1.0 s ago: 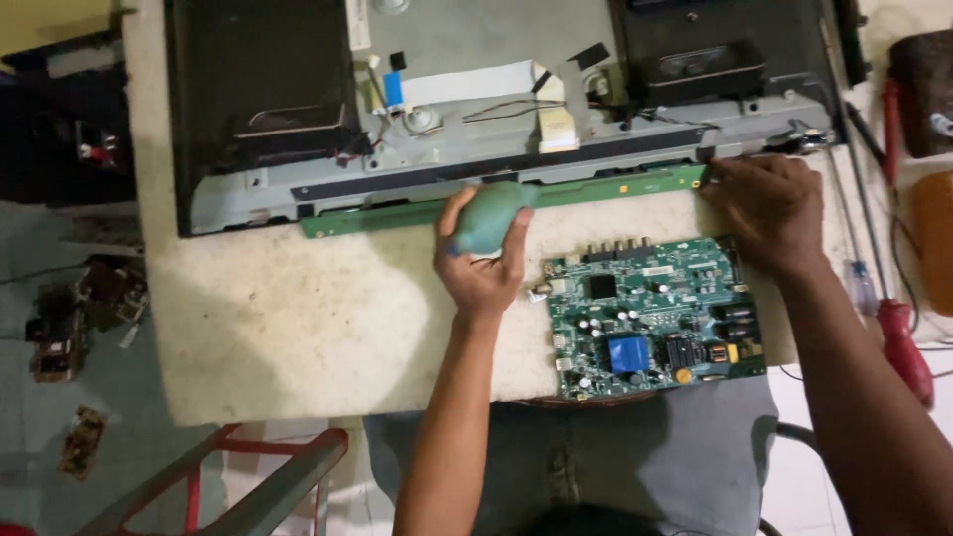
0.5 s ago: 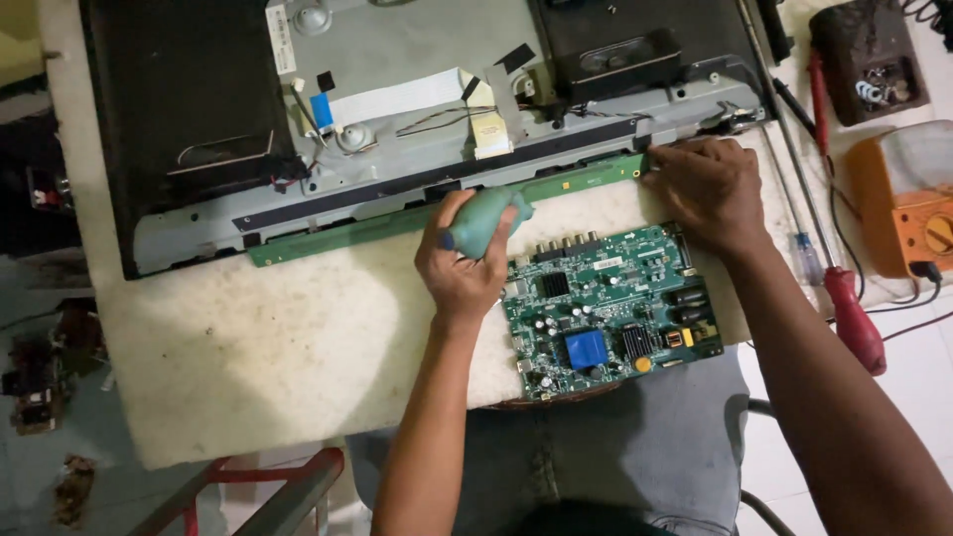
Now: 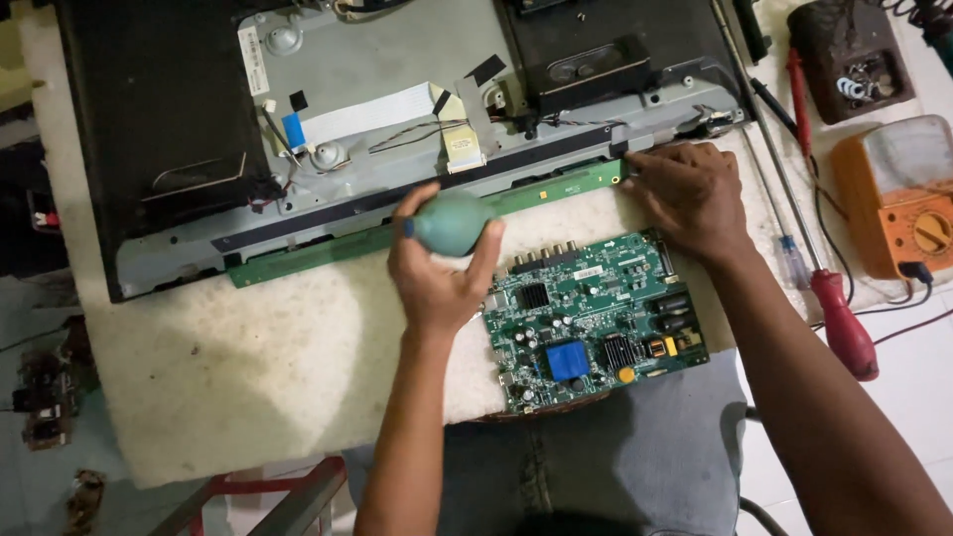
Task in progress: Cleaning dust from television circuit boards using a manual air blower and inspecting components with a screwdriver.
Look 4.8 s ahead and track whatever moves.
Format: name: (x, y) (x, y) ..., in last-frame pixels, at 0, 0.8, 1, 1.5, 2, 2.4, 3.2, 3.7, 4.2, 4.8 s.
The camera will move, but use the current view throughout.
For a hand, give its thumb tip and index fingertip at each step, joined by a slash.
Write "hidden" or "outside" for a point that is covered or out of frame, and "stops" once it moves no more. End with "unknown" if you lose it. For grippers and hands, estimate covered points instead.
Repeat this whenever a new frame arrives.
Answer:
green rubber air blower bulb: (451, 223) (409, 267) stops
left hand: (502, 227)/(439, 193) (538, 202)/(514, 197) (544, 199)/(514, 188) (538, 198)/(517, 190) (516, 210)/(516, 194) (519, 206)/(521, 189) (519, 207)/(516, 186) (517, 206)/(517, 182) (514, 208)/(517, 185) (515, 214)/(517, 186)

